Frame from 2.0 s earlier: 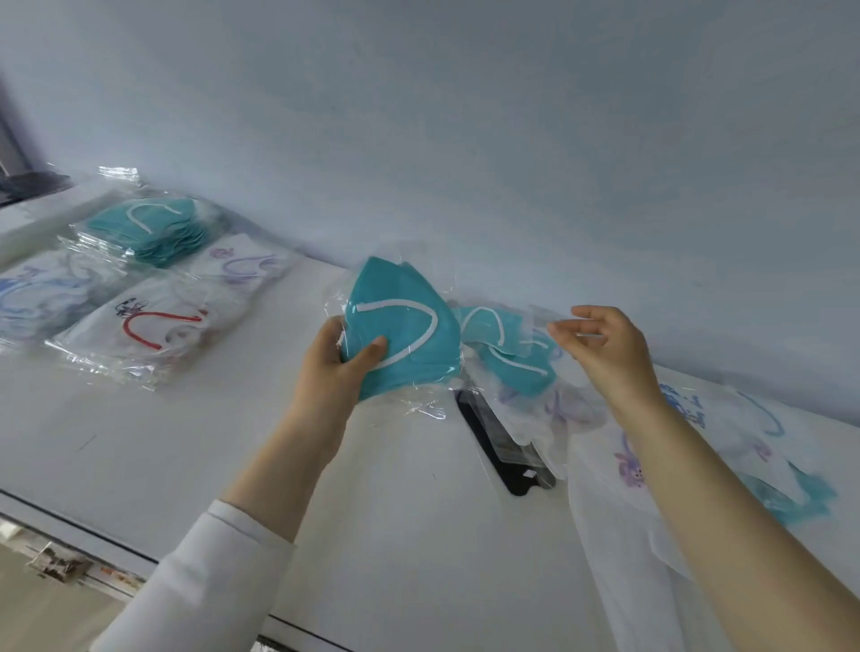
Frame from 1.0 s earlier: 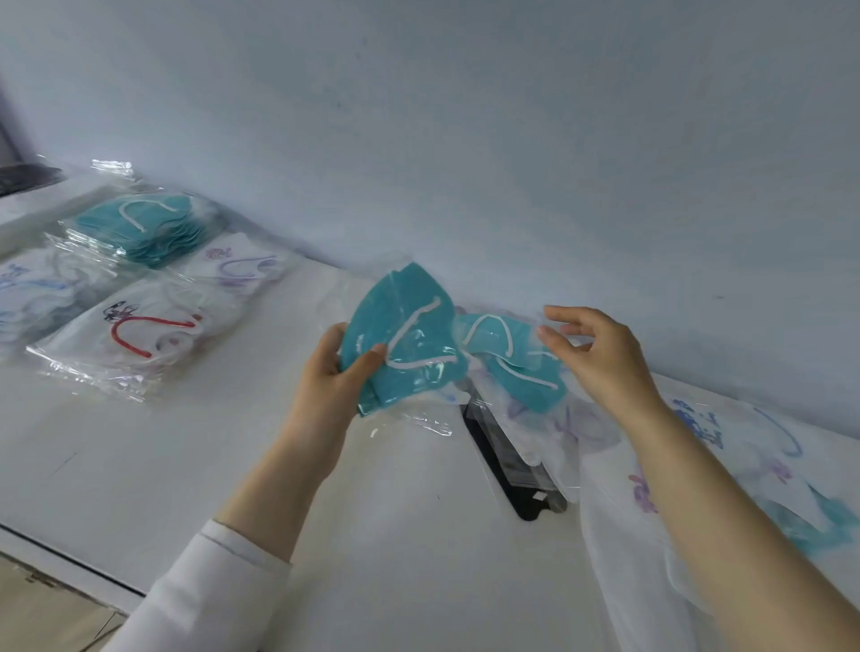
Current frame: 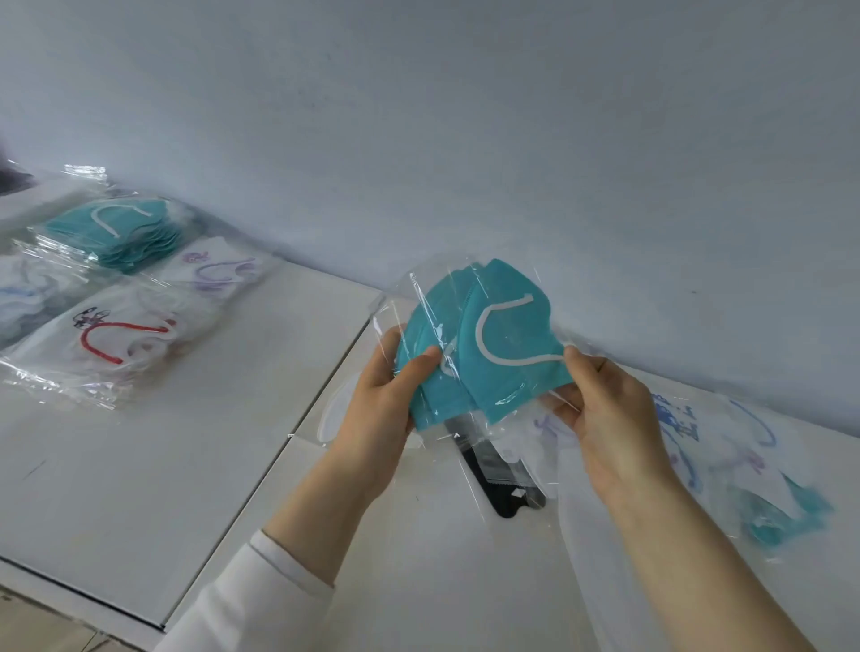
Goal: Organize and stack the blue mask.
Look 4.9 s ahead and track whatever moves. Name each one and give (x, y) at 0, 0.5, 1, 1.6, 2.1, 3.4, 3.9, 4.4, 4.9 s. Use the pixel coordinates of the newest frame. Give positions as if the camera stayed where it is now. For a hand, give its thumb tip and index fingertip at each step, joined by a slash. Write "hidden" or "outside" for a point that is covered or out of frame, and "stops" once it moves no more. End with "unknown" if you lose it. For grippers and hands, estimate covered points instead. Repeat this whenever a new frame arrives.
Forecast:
stack of teal masks: (437, 350) (328, 322) (345, 332) (530, 383) (767, 538) outside (676, 469) (709, 437) (703, 455)
teal mask in clear wrapper: (505, 370) (502, 362) (491, 361) (615, 385) outside hidden hidden hidden hidden
teal mask in clear wrapper: (786, 511) (786, 511) (786, 511) (786, 511) hidden hidden (722, 489) outside (787, 547)
left hand: (437, 346)/(444, 324) (319, 324)/(314, 307) (332, 332)/(328, 319) (533, 382)/(524, 363) (795, 558)/(758, 503) outside (662, 480)/(649, 454) (702, 456)/(673, 421) (695, 464)/(676, 440)
right hand: (565, 347)/(556, 360) (506, 353)/(532, 317) (505, 377)/(506, 352) (713, 391)/(669, 391) outside outside (793, 511)/(783, 507) outside outside

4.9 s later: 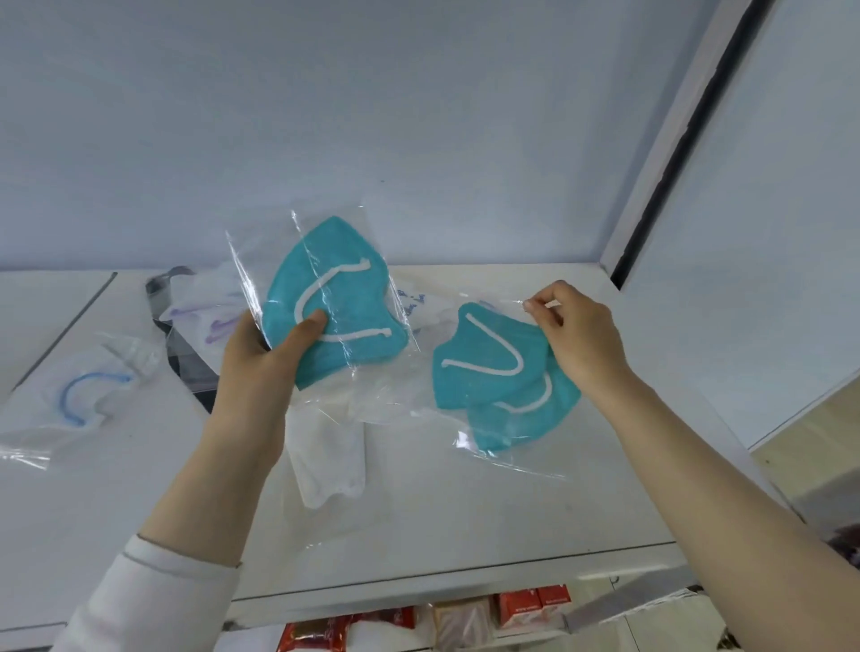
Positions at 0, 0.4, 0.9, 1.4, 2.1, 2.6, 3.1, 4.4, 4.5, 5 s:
stack of teal masks: (331, 301) (369, 307) (433, 301) (408, 282) (413, 292) (399, 338) (431, 395) (544, 401) (540, 413) (523, 436)
teal mask in clear wrapper: (489, 358) (543, 285) (534, 262) (496, 266) hidden hidden hidden hidden hidden hidden
teal mask in clear wrapper: (527, 410) (504, 402) (504, 402) (504, 402) (504, 402) (553, 477) (688, 460) hidden hidden hidden
left hand: (319, 309)/(310, 297) (358, 317)/(343, 304) (422, 310)/(405, 297) (434, 299)/(418, 279) (416, 299)/(393, 287) (400, 338)/(370, 327) (433, 394)/(405, 380) (544, 418)/(491, 367) (539, 429)/(495, 373) (500, 450)/(467, 434)
right hand: (525, 300)/(532, 311) (621, 287)/(624, 271) (545, 299)/(568, 295) (471, 324)/(481, 350) (476, 406)/(490, 378) (570, 594)/(533, 469) (666, 407)/(682, 417) (556, 421)/(588, 382) (555, 433)/(583, 392) (545, 455)/(556, 405)

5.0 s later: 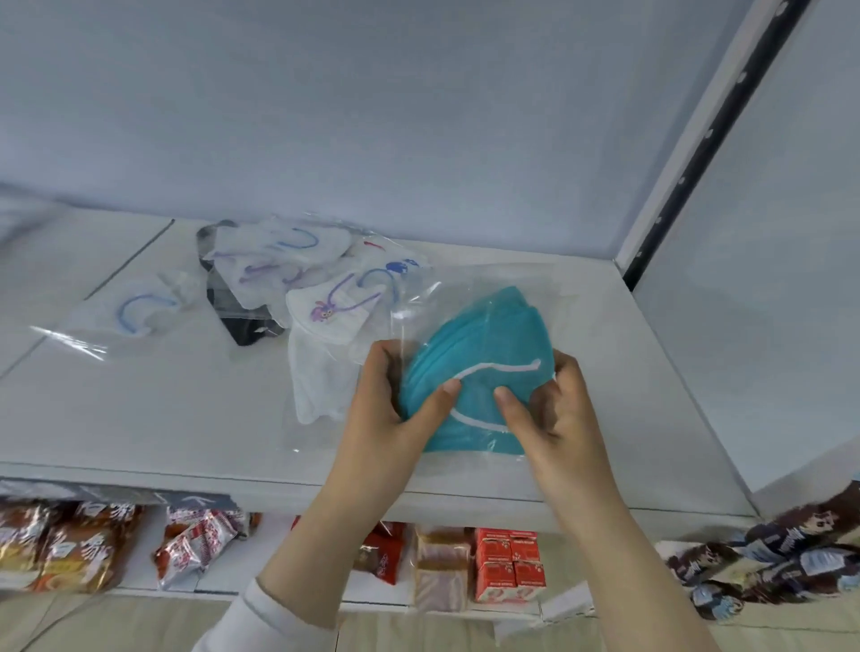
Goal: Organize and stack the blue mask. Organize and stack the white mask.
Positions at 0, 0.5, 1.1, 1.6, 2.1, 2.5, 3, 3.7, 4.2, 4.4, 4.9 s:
stack of teal masks: (478, 372) (7, 609) outside outside outside outside outside outside outside stops
left hand: (456, 380)/(431, 365) outside outside outside outside outside outside outside outside (35, 232)/(70, 196) (298, 336)/(323, 301)
right hand: (493, 389)/(513, 352) (46, 641)/(61, 598) outside outside outside outside outside outside outside/(12, 165) (103, 264)/(155, 238) (318, 392)/(390, 356)

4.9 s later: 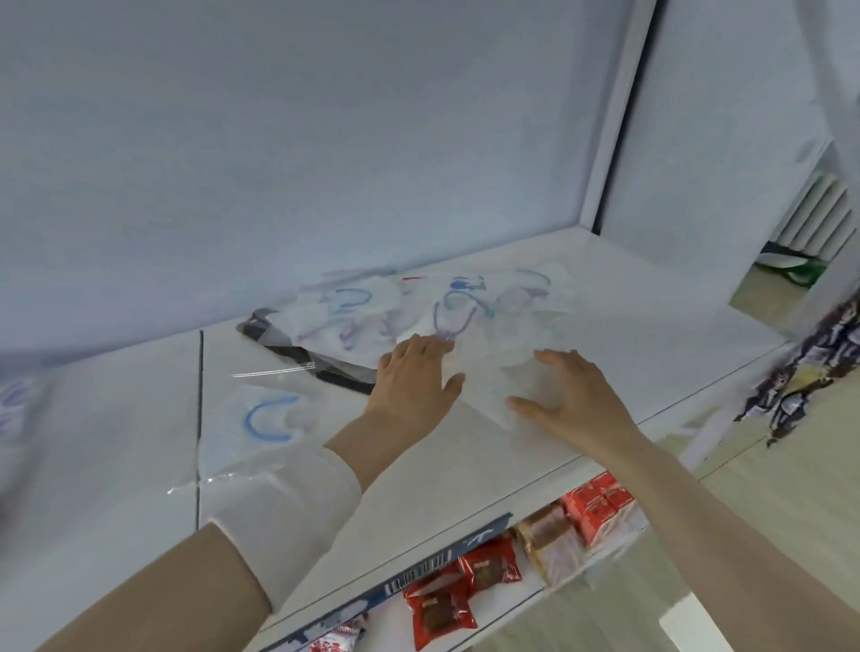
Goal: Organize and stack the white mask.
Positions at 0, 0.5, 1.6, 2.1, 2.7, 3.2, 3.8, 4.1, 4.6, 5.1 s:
bunch of white masks with purple loops: hidden (452, 328) (468, 322) (216, 374) (244, 333) (208, 338) (287, 305) (341, 304) (405, 299) (403, 293)
white mask with purple loops: hidden hidden hidden (363, 334) (363, 334) (336, 338) (424, 258) (476, 267) (472, 266) (429, 285)
left hand: (460, 363)/(451, 329) (460, 341)/(424, 288) (435, 328)/(437, 326) (211, 387)/(187, 420) (236, 345)/(230, 337) (203, 351)/(195, 344) (285, 321)/(284, 310) (335, 319)/(326, 317) (376, 297)/(378, 290) (390, 266)/(392, 271)
right hand: (506, 398)/(533, 347) (507, 299)/(517, 269) (487, 310)/(491, 292) (379, 317)/(378, 283) (386, 307)/(382, 282) (343, 323)/(337, 324) (459, 234)/(450, 241) (513, 246)/(504, 272) (489, 248)/(494, 246) (444, 262)/(455, 248)

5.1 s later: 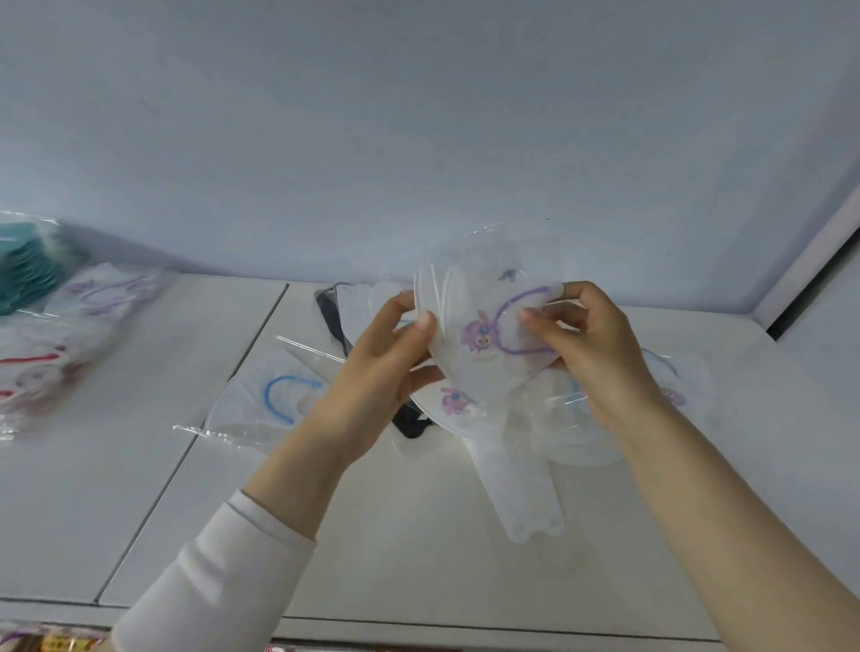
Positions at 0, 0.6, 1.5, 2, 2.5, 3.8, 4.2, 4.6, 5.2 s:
bunch of white masks with purple loops: (450, 329) (324, 324) (352, 332) (402, 333) (508, 343) (679, 442) (479, 420) (144, 362) (190, 319)
white mask with purple loops: (464, 403) (461, 377) hidden hidden hidden hidden hidden hidden hidden
white mask with purple loops: hidden hidden (509, 380) (429, 347) hidden hidden hidden hidden hidden
white mask with purple loops: (672, 397) (672, 397) (672, 397) (672, 397) (663, 400) (675, 402) (478, 412) hidden hidden
white mask with blue loops: (416, 314) (416, 314) (416, 314) (416, 314) (416, 314) (416, 314) (414, 324) (412, 335) (491, 280)
left hand: (439, 295)/(450, 299) (309, 332)/(299, 314) (326, 326)/(322, 304) (385, 312)/(396, 300) (486, 320)/(499, 317) (674, 406)/(657, 408) (438, 407)/(451, 412) (98, 353)/(117, 352) (159, 308)/(179, 314)
right hand: (521, 309)/(541, 297) (454, 414)/(453, 393) (498, 425)/(502, 365) (428, 358)/(409, 340) (661, 441)/(682, 386) (703, 404)/(713, 351) (540, 400)/(548, 413) (414, 372)/(427, 316) (540, 256)/(539, 255)

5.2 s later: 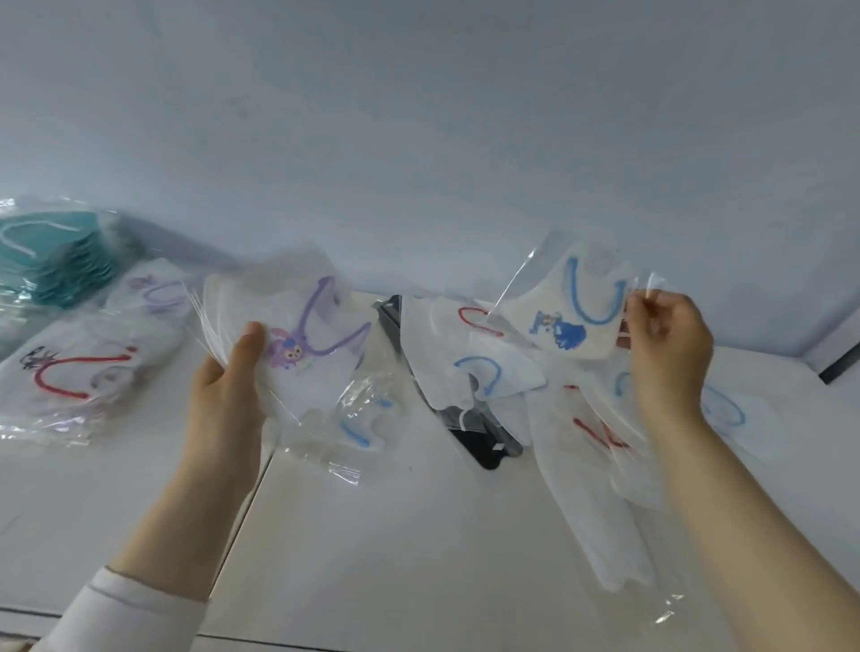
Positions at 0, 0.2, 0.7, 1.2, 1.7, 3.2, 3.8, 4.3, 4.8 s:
bunch of white masks with purple loops: (289, 336) (309, 330) (316, 310) (255, 304) (445, 313) (522, 376) (599, 400) (571, 410) (462, 421)
white mask with blue loops: (571, 312) (594, 333) (593, 363) (593, 363) (593, 363) hidden hidden hidden hidden
white mask with blue loops: (360, 419) (360, 419) (360, 419) (450, 326) (551, 502) stops
white mask with blue loops: (648, 396) (648, 396) (648, 396) (648, 396) (648, 396) outside stops
white mask with purple loops: hidden hidden hidden hidden hidden (604, 387) (676, 409) (659, 409) (635, 419)
left hand: (259, 323)/(280, 331) (276, 315)/(296, 323) (282, 292)/(299, 299) (213, 291)/(233, 292) (417, 294)/(433, 300) (489, 361)/(512, 371) (588, 370)/(594, 383) (551, 389)/(559, 397) (439, 402)/(443, 400)
right hand: (632, 295)/(629, 293) (648, 323)/(654, 315) (403, 486)/(381, 372) (486, 341)/(485, 351) (583, 461)/(617, 393) (615, 403)/(625, 392) (743, 419)/(718, 433) (688, 394)/(671, 352) (635, 432)/(626, 392)

